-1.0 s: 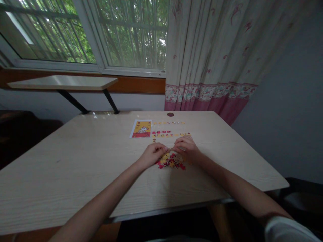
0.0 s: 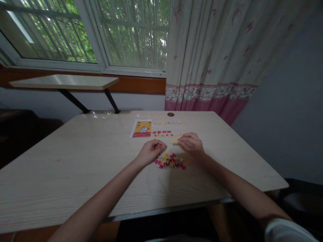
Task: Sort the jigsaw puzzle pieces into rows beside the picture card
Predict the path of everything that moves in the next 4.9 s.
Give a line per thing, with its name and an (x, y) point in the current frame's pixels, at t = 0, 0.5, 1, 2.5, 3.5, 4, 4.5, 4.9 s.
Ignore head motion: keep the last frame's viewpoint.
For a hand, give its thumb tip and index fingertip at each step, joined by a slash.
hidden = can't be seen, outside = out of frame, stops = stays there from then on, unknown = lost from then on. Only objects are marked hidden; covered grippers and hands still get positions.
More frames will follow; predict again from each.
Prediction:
yellow puzzle piece: (175, 142) (185, 125) (190, 122) stops
yellow patterned puzzle piece: hidden hidden hidden (169, 148) (169, 143) (172, 134) (157, 124) (155, 125)
left hand: (165, 147)/(166, 148) (162, 149)/(164, 150) (161, 149)/(164, 150) (166, 149)/(166, 152) (162, 146)/(163, 148) (158, 147)/(160, 150) stops
right hand: (179, 142)/(178, 142) (188, 126)/(187, 126) (192, 123)/(191, 123) (171, 149)/(171, 149) (173, 144)/(173, 143) (174, 135)/(174, 135) (160, 124)/(161, 124) (159, 125)/(159, 125)

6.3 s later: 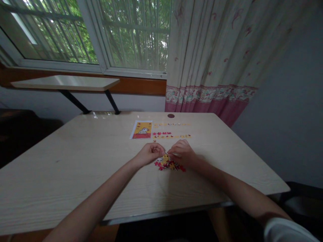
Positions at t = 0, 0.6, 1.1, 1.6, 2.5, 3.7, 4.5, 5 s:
yellow and white puzzle piece: (167, 153) (178, 139) (176, 140) (169, 130) (161, 126) stops
white and black puzzle piece: hidden hidden hidden hidden hidden (167, 152) (178, 140) (176, 139)
right hand: (169, 155)/(169, 155) (180, 139)/(180, 139) (179, 141)/(179, 141) (170, 132)/(171, 132) (163, 126)/(162, 126) (170, 155)/(170, 154) (180, 140)/(180, 140) (179, 139)/(178, 138)

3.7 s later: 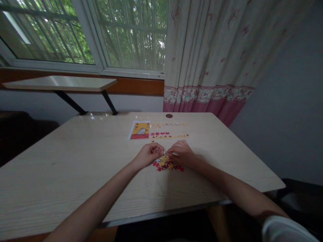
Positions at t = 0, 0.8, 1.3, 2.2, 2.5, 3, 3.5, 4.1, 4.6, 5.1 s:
white and black puzzle piece: (165, 153) (176, 140) (174, 139) (165, 126) stops
red puzzle piece: hidden (155, 164) (155, 164) (155, 164) (155, 164) (155, 163) (160, 158) (162, 157) (176, 138) (175, 135)
left hand: (164, 153)/(163, 153) (159, 153)/(160, 154) (159, 152)/(158, 155) (157, 152)/(157, 155) (154, 161)/(155, 161) (153, 165)/(155, 165) (157, 161)/(159, 159) (158, 161)/(159, 158) (160, 160)/(159, 156) (161, 160)/(158, 156)
right hand: (168, 155)/(168, 154) (178, 140)/(178, 140) (177, 139)/(176, 138) (168, 126)/(167, 127) (172, 135)/(171, 136) (169, 151)/(169, 151) (164, 159)/(164, 158) (165, 157)/(166, 157) (179, 139)/(179, 139) (177, 135)/(177, 135)

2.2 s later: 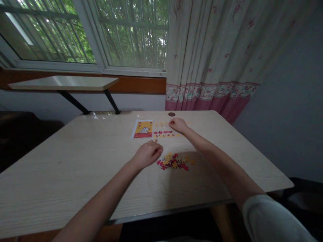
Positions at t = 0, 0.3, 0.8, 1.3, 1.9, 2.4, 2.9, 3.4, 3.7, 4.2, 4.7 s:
red puzzle piece: (158, 163) (158, 163) (159, 162) (164, 156) (166, 156) (180, 136) (178, 133) (160, 118) (158, 120) stops
left hand: (161, 151)/(161, 153) (158, 160)/(159, 160) (157, 164)/(159, 163) (161, 160)/(163, 157) (162, 159)/(163, 156) (164, 159)/(162, 155) stops
right hand: (171, 125)/(170, 125) (175, 133)/(174, 134) (173, 149)/(173, 150) (168, 157)/(168, 157) (169, 156)/(169, 156) (183, 137)/(183, 137) (180, 133)/(181, 133) (163, 118)/(162, 118) (161, 119)/(161, 120) (159, 120)/(159, 120) (165, 130)/(164, 130)

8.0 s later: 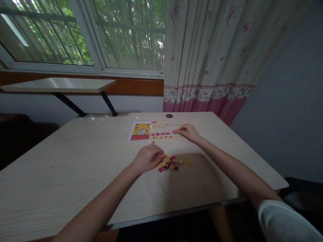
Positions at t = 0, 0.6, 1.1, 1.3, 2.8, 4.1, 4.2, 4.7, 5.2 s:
yellow puzzle piece: hidden hidden hidden (181, 155) (170, 148) (159, 142) stops
left hand: (163, 156)/(161, 158) (163, 155)/(160, 158) (163, 156)/(162, 159) (163, 157)/(162, 159) (165, 152)/(165, 154) (165, 160)/(166, 157) (165, 160)/(166, 157) (165, 160)/(167, 158) (168, 163)/(170, 163)
right hand: (177, 132)/(177, 132) (177, 133)/(177, 133) (185, 164)/(182, 162) (181, 157)/(180, 158) (174, 148)/(174, 148) (166, 140)/(165, 141) (171, 140)/(170, 141) (187, 161)/(183, 159) (187, 161)/(185, 160)

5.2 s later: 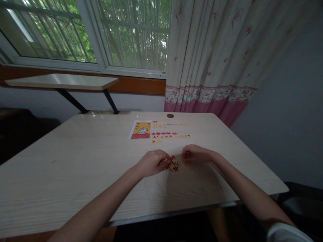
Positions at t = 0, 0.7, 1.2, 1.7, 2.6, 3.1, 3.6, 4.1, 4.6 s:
yellow puzzle piece: (184, 160) (172, 158) (170, 150) (176, 143) (165, 141) stops
yellow puzzle piece: hidden hidden hidden (189, 165) (189, 165) (189, 165) (188, 164) (172, 154) (168, 151)
left hand: (168, 162)/(170, 162) (168, 161)/(171, 162) (164, 151)/(165, 153) (163, 152)/(164, 154) (159, 156)/(157, 157) (160, 156)/(159, 158) (163, 158)/(164, 160) (167, 157)/(170, 158) (162, 152)/(165, 153)
right hand: (186, 161)/(185, 160) (173, 162)/(174, 158) (174, 152)/(174, 152) (179, 143)/(180, 144) (167, 142)/(167, 142) (184, 160)/(181, 158) (194, 168)/(190, 167) (174, 155)/(172, 151) (172, 151)/(172, 149)

